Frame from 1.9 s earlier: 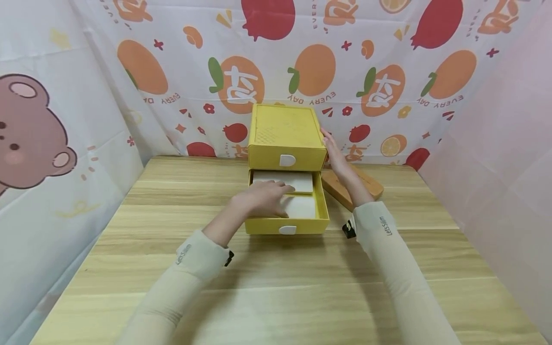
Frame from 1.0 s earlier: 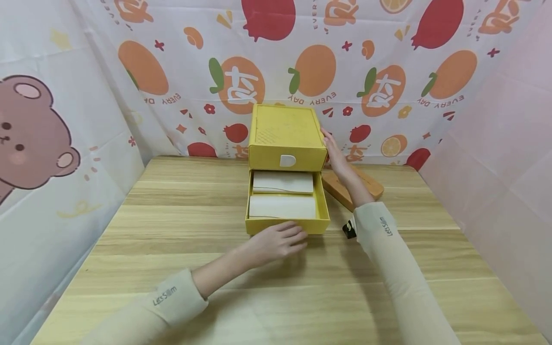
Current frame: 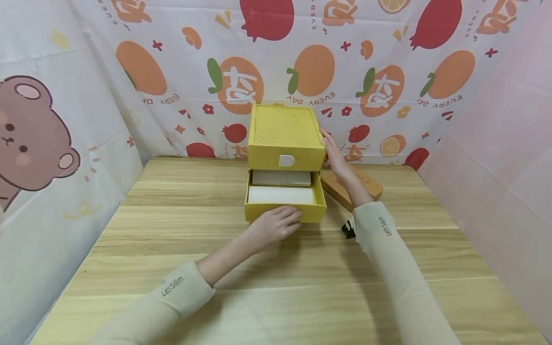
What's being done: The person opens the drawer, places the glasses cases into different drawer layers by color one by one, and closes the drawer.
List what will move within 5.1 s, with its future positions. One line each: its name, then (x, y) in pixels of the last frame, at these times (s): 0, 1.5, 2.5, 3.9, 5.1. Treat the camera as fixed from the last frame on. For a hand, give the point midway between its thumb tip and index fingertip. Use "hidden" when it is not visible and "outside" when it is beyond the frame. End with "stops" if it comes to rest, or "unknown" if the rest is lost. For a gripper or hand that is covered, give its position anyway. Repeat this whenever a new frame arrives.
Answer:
yellow drawer with white handle: (285, 205) (286, 191) (284, 183) stops
left hand: (282, 223) (279, 197) (274, 186) (274, 173) (241, 124)

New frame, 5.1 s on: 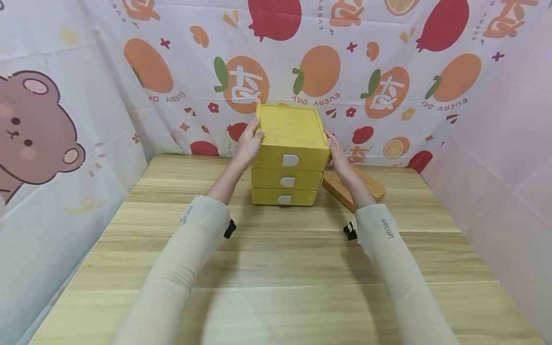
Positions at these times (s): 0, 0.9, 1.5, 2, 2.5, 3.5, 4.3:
right hand: (312, 132) (310, 160) (285, 200) (274, 198) (272, 195) (272, 195) (274, 205)

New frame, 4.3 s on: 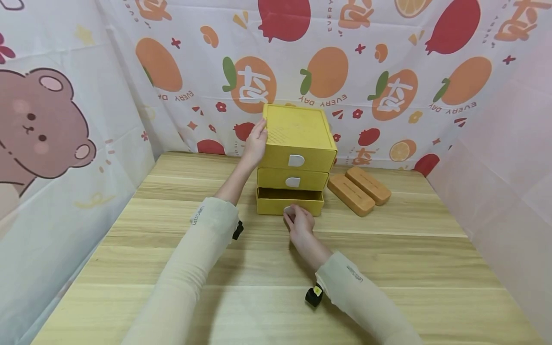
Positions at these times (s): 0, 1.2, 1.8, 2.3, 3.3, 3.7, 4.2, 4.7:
yellow drawer with white handle: (290, 203) (290, 211) (291, 213) (291, 215) stops
right hand: (279, 205) (278, 220) (277, 224) (277, 227) (275, 235) (278, 236) (286, 239) (315, 203)

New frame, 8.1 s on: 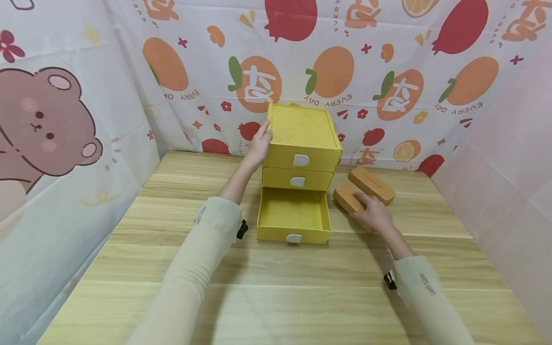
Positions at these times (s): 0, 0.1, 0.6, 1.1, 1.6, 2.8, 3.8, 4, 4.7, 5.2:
tan glasses case: (355, 206) (355, 207) (354, 212) (346, 214) (325, 213) (295, 207) (289, 214) stops
right hand: (339, 204) (340, 204) (339, 209) (331, 212) (312, 215) (283, 213) (275, 220) stops

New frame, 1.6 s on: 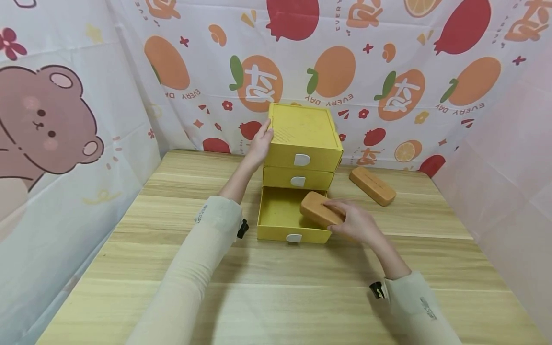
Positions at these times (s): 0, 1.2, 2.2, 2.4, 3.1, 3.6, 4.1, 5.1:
tan glasses case: (325, 213) (296, 207) (289, 213) (289, 213) (290, 216) stops
right hand: (312, 215) (283, 212) (275, 219) (275, 219) (277, 221) (277, 221) (282, 210) (358, 180)

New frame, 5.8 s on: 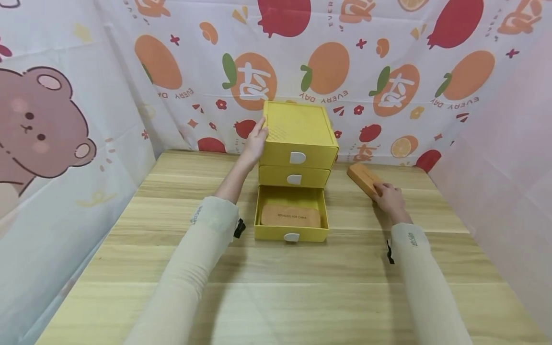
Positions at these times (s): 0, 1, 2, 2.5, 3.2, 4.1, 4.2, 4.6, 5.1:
tan glasses case: (367, 182) (357, 198) (354, 197) (357, 197) (346, 197) (312, 204) (308, 203) (295, 203) (287, 203)
right hand: (361, 188) (352, 206) (337, 192) (340, 192) (332, 202) (298, 208) (294, 207) (280, 207) (271, 208)

